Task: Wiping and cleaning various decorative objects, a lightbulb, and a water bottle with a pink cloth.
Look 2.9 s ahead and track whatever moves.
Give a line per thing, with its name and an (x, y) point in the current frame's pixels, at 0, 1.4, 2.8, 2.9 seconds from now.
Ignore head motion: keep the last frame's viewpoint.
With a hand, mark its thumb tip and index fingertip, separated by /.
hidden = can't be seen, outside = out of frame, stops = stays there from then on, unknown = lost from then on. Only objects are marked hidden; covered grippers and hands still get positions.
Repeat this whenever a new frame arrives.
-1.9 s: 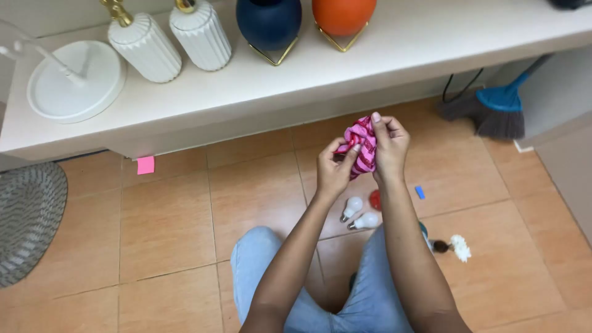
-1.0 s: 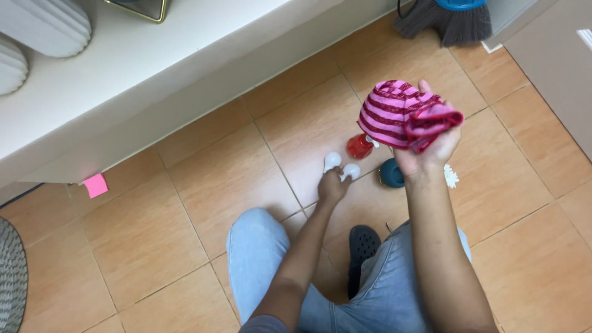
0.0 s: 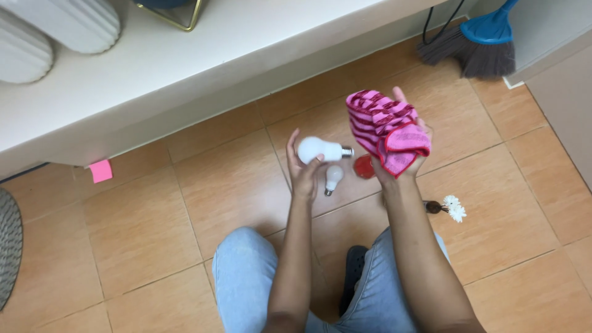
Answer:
pink striped cloth: (387, 130) (295, 131) (295, 122) (300, 118)
white lightbulb: (321, 150) (282, 132) (289, 139) (299, 133)
left hand: (325, 155)/(298, 132) (289, 147)/(274, 117) (296, 140)/(295, 137) (303, 147)/(290, 133)
right hand: (423, 117)/(397, 87) (277, 145)/(282, 111) (298, 116)/(294, 113) (310, 111)/(304, 111)

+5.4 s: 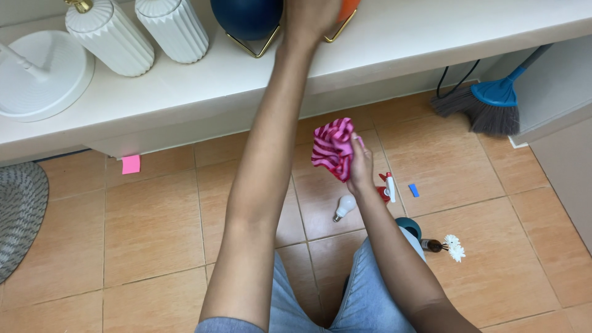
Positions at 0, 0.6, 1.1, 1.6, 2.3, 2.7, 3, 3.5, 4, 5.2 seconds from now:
pink striped cloth: (334, 148) (373, 135) (362, 135) (311, 187) (254, 185) (282, 144) (274, 151) (284, 101) (258, 140) (283, 167)
white lightbulb: (344, 207) (338, 190) (331, 188) (310, 209) (293, 192) (279, 177) (263, 160) (245, 145) (250, 168) (204, 137)
right hand: (354, 133)/(340, 133) (404, 132)/(383, 117) (384, 129)/(366, 123) (304, 190)/(316, 158) (257, 190)/(259, 151) (281, 141)/(281, 121) (268, 177)/(257, 135) (296, 88)/(286, 83) (256, 145)/(254, 111) (272, 156)/(276, 146)

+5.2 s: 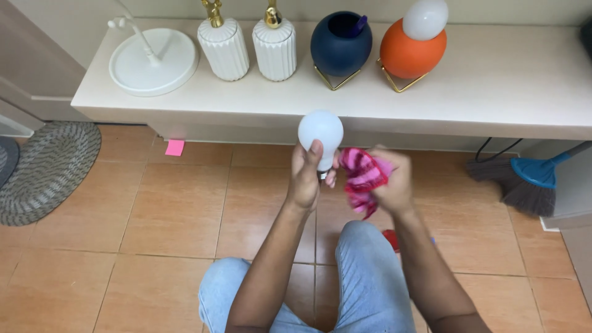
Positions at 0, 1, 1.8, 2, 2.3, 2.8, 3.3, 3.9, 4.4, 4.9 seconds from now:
pink striped cloth: (364, 178) (439, 75) (374, 262) (364, 262) (358, 248) (337, 201) (434, 246) (391, 326) (355, 310) (371, 318)
white lightbulb: (321, 139) (327, 20) (333, 38) (339, 5) stops
purple and black pen: (360, 24) (490, 32) hidden hidden hidden (372, 253) stops
round teal vase: (411, 275) (411, 275) (411, 275) (411, 275) (411, 275) (411, 275) (411, 275) (413, 290) (371, 280) (369, 271)
left hand: (315, 144)/(333, 142) (343, 4)/outside (360, 41)/(337, 20) (363, 54)/(335, 23) (311, 127)/(303, 110) (335, 200)/(336, 189) (430, 264)/(432, 245) (366, 297)/(362, 291) (351, 299)/(347, 295) (344, 290)/(340, 289)
right hand: (360, 167)/(362, 160) (502, 33)/(501, 40) (353, 243)/(360, 240) (350, 246)/(355, 244) (353, 235)/(357, 233) (337, 193)/(331, 173) (445, 249)/(431, 239) (396, 311)/(411, 293) (360, 303)/(367, 290) (378, 299)/(396, 285)

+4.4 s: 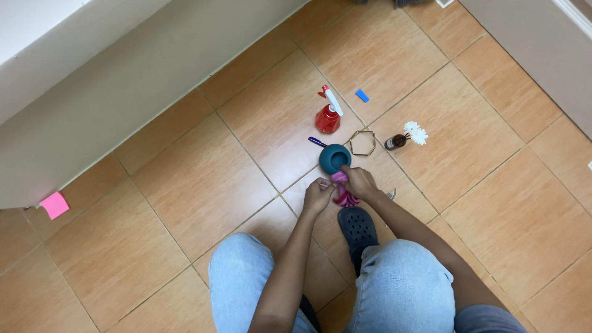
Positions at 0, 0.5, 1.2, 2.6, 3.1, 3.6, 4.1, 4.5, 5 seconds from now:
pink striped cloth: (343, 190) (358, 184) (359, 187) hidden hidden hidden hidden hidden hidden
gold wire stand: (362, 142) (362, 142) (352, 152) hidden hidden hidden hidden hidden hidden
left hand: (333, 186)/(330, 185) (324, 184)/(322, 185) (315, 177)/(306, 180) unknown
right hand: (343, 181)/(341, 168) (353, 167)/(359, 144) (353, 172)/(358, 161) unknown

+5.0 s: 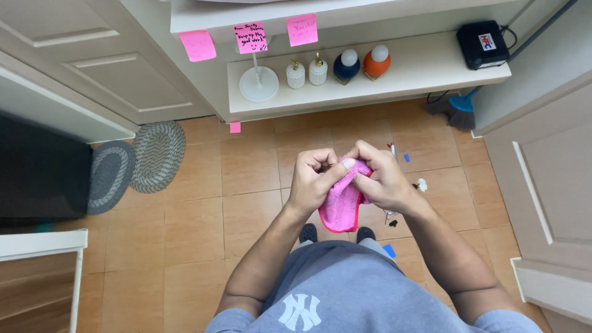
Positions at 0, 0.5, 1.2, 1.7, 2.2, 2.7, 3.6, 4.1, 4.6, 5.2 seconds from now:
pink striped cloth: (344, 197) (410, 170) (405, 178) (348, 185) (338, 176) (372, 166) (395, 163) (369, 171) (354, 178) (349, 165)
gold wire stand: (367, 170) (393, 179) (381, 174) (325, 182) (328, 194) (350, 156) (380, 155) (349, 164) (321, 173) (329, 168)
left hand: (349, 164)/(336, 179) (387, 158)/(386, 180) (371, 151)/(380, 170) (347, 168)/(319, 184) (323, 157)/(321, 178) (330, 142)/(335, 162) (371, 143)/(366, 172) (357, 146)/(358, 157) (313, 151)/(317, 160) (323, 142)/(314, 172)
right hand: (349, 171)/(347, 163) (411, 158)/(415, 144) (399, 164)/(398, 158) (344, 165)/(341, 162) (340, 158)/(341, 151) (372, 147)/(368, 140) (399, 147)/(398, 131) (367, 155)/(368, 142) (350, 159)/(343, 153) (344, 151)/(339, 130)

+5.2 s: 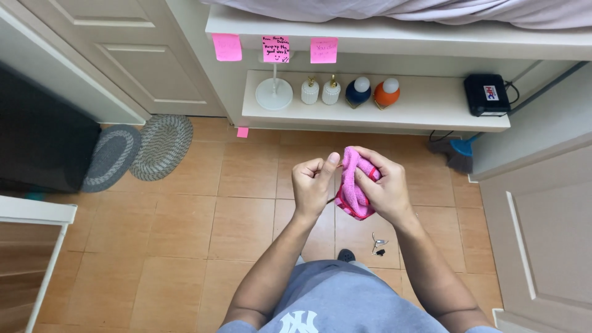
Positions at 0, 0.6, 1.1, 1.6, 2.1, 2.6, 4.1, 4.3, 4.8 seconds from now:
pink striped cloth: (355, 183) (395, 180) (404, 187) (352, 180) (333, 173) (343, 187) (412, 204) (385, 190) (379, 169)
gold wire stand: (336, 183) (379, 192) (382, 172) (332, 185) (317, 176) (321, 168) (391, 216) (364, 198) (328, 168)
left hand: (335, 157)/(320, 185) (389, 169)/(384, 195) (369, 153)/(366, 171) (347, 158)/(324, 176) (304, 161)/(302, 184) (301, 147)/(299, 174) (414, 192)/(398, 187) (381, 166)/(367, 162) (318, 142)/(314, 154)
right hand: (353, 169)/(351, 149) (395, 168)/(394, 149) (397, 175)/(398, 167) (351, 165)/(345, 150) (339, 156)/(337, 159) (344, 168)/(342, 162) (406, 191)/(399, 189) (382, 176)/(379, 165) (387, 161)/(389, 153)

